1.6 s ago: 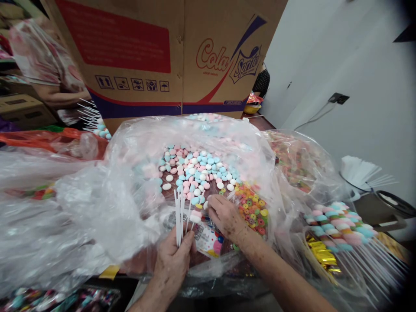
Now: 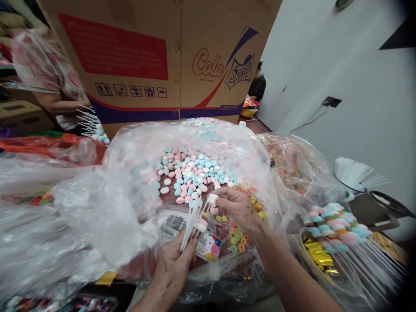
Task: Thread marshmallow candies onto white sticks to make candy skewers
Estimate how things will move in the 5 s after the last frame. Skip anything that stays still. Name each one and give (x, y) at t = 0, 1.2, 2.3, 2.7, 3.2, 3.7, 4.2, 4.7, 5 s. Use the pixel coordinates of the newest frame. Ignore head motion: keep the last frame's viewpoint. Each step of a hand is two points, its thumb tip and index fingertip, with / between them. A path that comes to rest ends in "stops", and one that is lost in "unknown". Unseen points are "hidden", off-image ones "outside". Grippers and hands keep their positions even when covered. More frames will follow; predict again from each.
bundle of white sticks: (190, 226) (184, 224) (180, 221) (180, 223) (181, 224) (196, 225) (192, 226) (179, 222) (178, 222)
white marshmallow: (212, 200) (201, 217) (201, 211) (201, 211) (203, 210) (211, 215) (205, 215) (199, 210) (199, 209)
red gummy ring: hidden hidden hidden hidden (222, 207) (219, 200) (209, 208) (203, 201) (203, 200)
left hand: (196, 240)/(199, 248) (195, 238)/(191, 255) (193, 235)/(191, 252) (192, 235)/(192, 249) (193, 236)/(192, 250) (198, 239)/(204, 236) (195, 238)/(199, 244) (192, 234)/(192, 248) (190, 235)/(191, 248)
right hand: (213, 200)/(212, 195) (204, 222)/(192, 210) (229, 210)/(228, 212) (234, 205)/(232, 211) (226, 208)/(225, 210) (219, 203)/(219, 198) (217, 218)/(204, 208) (223, 187)/(219, 189) (220, 190)/(216, 191)

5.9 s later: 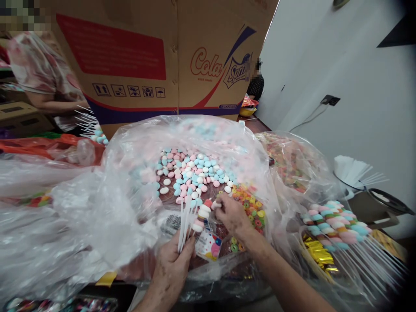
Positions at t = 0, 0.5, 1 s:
bundle of white sticks: (185, 224) (194, 226) (193, 225)
left hand: (194, 236)/(193, 253) (197, 239)/(200, 248) (197, 239)/(196, 257)
right hand: (218, 208)/(216, 208) (220, 198)/(224, 195) (219, 203)/(212, 195)

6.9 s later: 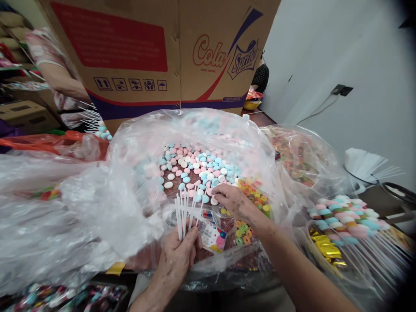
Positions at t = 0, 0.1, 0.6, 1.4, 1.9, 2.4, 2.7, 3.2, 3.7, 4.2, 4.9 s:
bundle of white sticks: (183, 215) (184, 216) (185, 216) (192, 217) (201, 219) (202, 219) (201, 219) (192, 218) (193, 217) (192, 217) (201, 219)
candy skewer stick: (198, 217) (199, 216) (200, 215) (208, 210) (213, 213) (212, 215) (210, 215) (204, 216) (205, 215) (205, 215) (211, 218)
pink marshmallow: (214, 201) (214, 201) (214, 201) (219, 199) (225, 193) (222, 195) (219, 196) (204, 214) (206, 213) (206, 214) (212, 217)
left hand: (199, 226)/(198, 230) (201, 227)/(198, 234) (202, 227)/(199, 236) (202, 230)/(202, 242) (203, 232)/(204, 246) (203, 232)/(206, 244) (203, 232)/(205, 244) (200, 229)/(201, 242) (201, 230)/(202, 240) (201, 230)/(203, 237) (203, 233)/(204, 250)
right hand: (217, 196)/(212, 199) (216, 198)/(213, 202) (217, 197)/(212, 200) (218, 199)/(218, 199) (223, 193)/(222, 188) (226, 198)/(219, 191) (224, 201)/(216, 193) (221, 208)/(212, 198) (243, 201)/(241, 206) (236, 203)/(234, 208) (231, 198)/(232, 199)

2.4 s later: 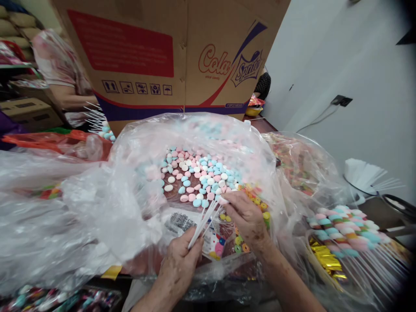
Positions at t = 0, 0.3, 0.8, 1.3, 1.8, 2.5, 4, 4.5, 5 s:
bundle of white sticks: (202, 224) (200, 224) (191, 222) (192, 222) (192, 221) (200, 224) (187, 223) (181, 220) (183, 220)
candy skewer stick: (212, 220) (209, 221) (203, 221) (204, 220) (204, 220) (210, 224) (202, 219) (197, 216) (198, 216)
pink marshmallow: (223, 200) (220, 201) (204, 219) (205, 218) (205, 219) (211, 222) (202, 218) (197, 214) (198, 215)
red gummy ring: hidden hidden hidden hidden (232, 210) (229, 204) (205, 209) (199, 206) (201, 206)
left hand: (202, 238)/(204, 250) (202, 238)/(203, 250) (199, 234)/(199, 248) (200, 236)/(201, 246) (200, 236)/(202, 243) (202, 238)/(202, 257) (197, 234)/(199, 237) (197, 231)/(195, 243) (196, 232)/(197, 237)
right hand: (226, 203)/(219, 197) (224, 206)/(216, 198) (221, 214)/(212, 203) (243, 207)/(240, 212) (236, 209)/(234, 214) (231, 204)/(232, 204) (225, 196)/(222, 198) (217, 196)/(212, 196) (212, 199)/(206, 197)

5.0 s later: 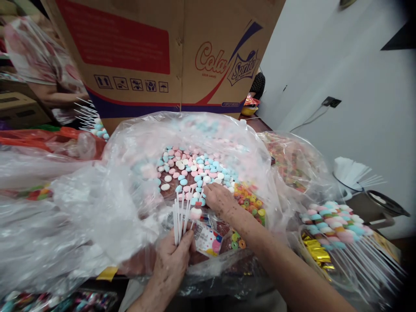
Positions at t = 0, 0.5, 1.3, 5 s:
bundle of white sticks: (180, 219) (194, 220) (194, 219) (178, 219)
candy skewer stick: (195, 215) (204, 220) (203, 219) (194, 219)
pink marshmallow: (195, 213) (204, 219) (204, 218) (194, 218)
red gummy ring: (198, 205) (208, 209) (207, 209) (196, 211)
pink and blue marshmallow: (205, 190) (218, 190) (214, 192) (199, 203)
left hand: (193, 231)/(194, 236) (197, 234)/(196, 253) (197, 234)/(194, 253) (196, 229)/(193, 241)
right hand: (209, 197)/(203, 196) (218, 190)/(220, 187) (215, 193)/(211, 187) (230, 207)/(228, 209)

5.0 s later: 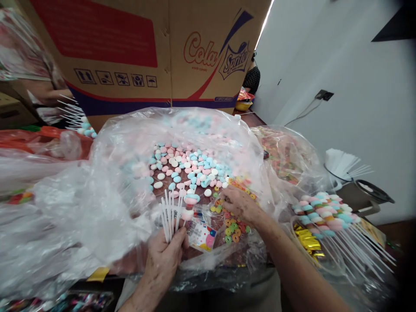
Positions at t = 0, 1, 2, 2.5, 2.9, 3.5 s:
bundle of white sticks: (170, 217) (172, 217) (178, 218) (192, 220) stops
candy skewer stick: (187, 216) (188, 217) (192, 218) (200, 223) stops
pink marshmallow: (187, 215) (188, 216) (192, 217) (200, 223) stops
red gummy ring: (189, 207) (191, 208) (194, 209) (203, 216) stops
pink and blue marshmallow: (192, 199) (193, 200) (197, 201) (208, 209) stops
orange gummy ring: hidden hidden (222, 194) (215, 198) (216, 193) (212, 197)
left hand: (189, 225)/(187, 238) (188, 227)/(187, 240) (190, 229)/(189, 245) (192, 234)/(191, 252) stops
right hand: (224, 202)/(223, 204) (234, 199)/(234, 202) (224, 198)/(220, 193) (215, 198)/(216, 195) (214, 200)/(216, 196) (216, 199)/(211, 198)

